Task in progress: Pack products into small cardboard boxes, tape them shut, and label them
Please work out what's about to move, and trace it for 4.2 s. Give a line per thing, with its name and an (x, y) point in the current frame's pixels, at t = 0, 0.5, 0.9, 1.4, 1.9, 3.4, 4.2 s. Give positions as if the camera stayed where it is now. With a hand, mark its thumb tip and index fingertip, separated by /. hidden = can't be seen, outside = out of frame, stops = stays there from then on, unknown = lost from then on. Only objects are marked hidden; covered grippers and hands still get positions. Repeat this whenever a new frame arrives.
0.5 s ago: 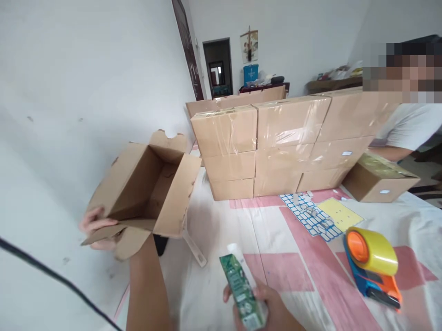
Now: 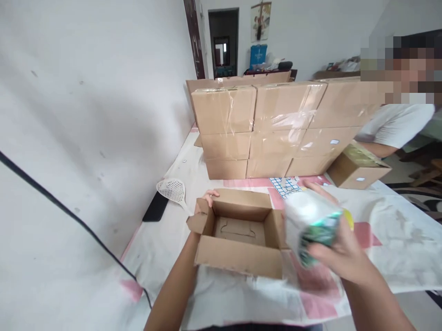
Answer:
small cardboard box with tape-covered flaps: (179, 182) (212, 205) (239, 224) (242, 228) (242, 226) (242, 220) (242, 221)
green and white tube: (232, 232) (235, 225) (232, 227) (232, 228) (241, 225) stops

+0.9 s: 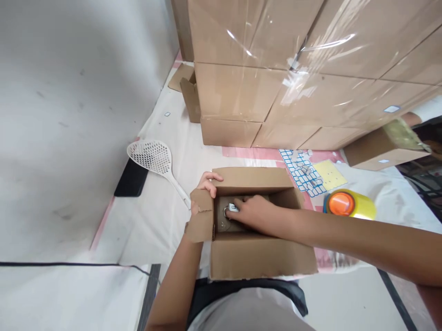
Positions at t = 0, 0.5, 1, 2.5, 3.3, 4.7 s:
green and white tube: (233, 209) (233, 209) (251, 216) stops
left hand: (206, 194)/(212, 199) (205, 205)/(209, 198) (200, 208)/(215, 184) (212, 210)/(209, 170) (214, 212)/(203, 166) (204, 194)/(215, 203)
right hand: (243, 214)/(232, 213) (241, 219)/(231, 214) (325, 211)/(318, 193) (309, 227)/(283, 207) (305, 223)/(291, 193) (288, 253)/(294, 207)

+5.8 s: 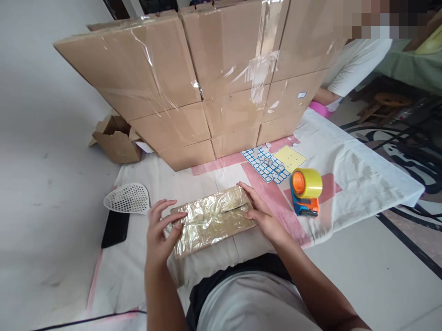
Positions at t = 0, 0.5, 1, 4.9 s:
small cardboard box with tape-covered flaps: (212, 221) (216, 216) (213, 198) (212, 206)
left hand: (182, 222)/(186, 215) (216, 241)/(222, 219) (217, 221)/(220, 205) unknown
right hand: (247, 216)/(239, 185) (273, 202)/(278, 186) (298, 189)/(303, 187) unknown

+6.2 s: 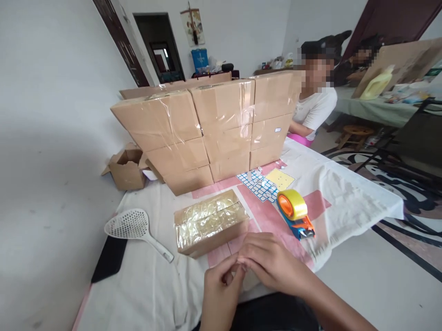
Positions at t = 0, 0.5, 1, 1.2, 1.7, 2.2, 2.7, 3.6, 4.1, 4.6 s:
strip of clear tape: (240, 262) (223, 214) (217, 208) (221, 211) (218, 208) (220, 210) (224, 207) hidden hidden hidden
left hand: (242, 260)/(243, 262) (229, 248)/(221, 228) (230, 236)/(213, 218) (229, 236)/(212, 220) (238, 236)/(216, 216) (238, 236)/(224, 219) (238, 237)/(225, 221) (236, 233)/(221, 217) stops
right hand: (243, 259)/(244, 267) (227, 204)/(228, 205) (222, 202)/(221, 204) (230, 205)/(232, 207) (217, 200)/(217, 201) (218, 202)/(217, 203) (221, 194)/(218, 177) (266, 184)/(262, 183) (267, 182)/(265, 184) (272, 179)/(270, 180)

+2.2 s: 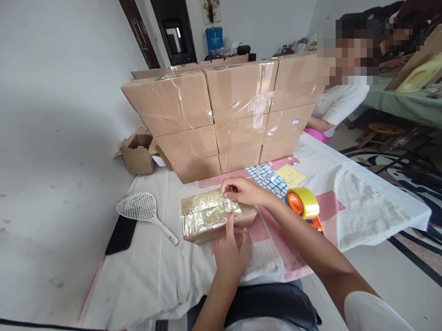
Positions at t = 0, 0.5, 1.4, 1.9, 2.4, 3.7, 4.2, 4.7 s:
small cardboard box with tape-covered flaps: (218, 214) (217, 215) (214, 216) (215, 216) (214, 216) (205, 215) stops
small white label sticker: hidden hidden hidden (273, 175) (280, 174) (244, 210) stops
left hand: (243, 230)/(230, 212) (243, 231)/(231, 214) (242, 227)/(227, 210) (242, 227)/(229, 211) (243, 228)/(227, 210) (224, 233)/(214, 215) (232, 228)/(218, 212) (231, 231)/(215, 213)
right hand: (225, 195)/(224, 196) (229, 187)/(227, 169) (275, 180)/(272, 179) (277, 179)/(274, 181) (282, 176)/(280, 176) (244, 213)/(245, 210) (247, 219)/(239, 207) (247, 225)/(240, 210)

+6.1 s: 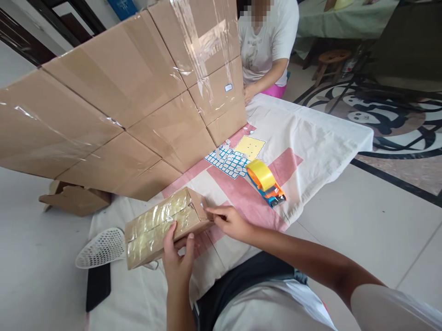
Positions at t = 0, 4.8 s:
small open cardboard box: (77, 200) (65, 183)
left hand: (193, 233)/(175, 222) (80, 198)/(72, 197)
right hand: (213, 219)/(202, 210) (86, 201)/(92, 194)

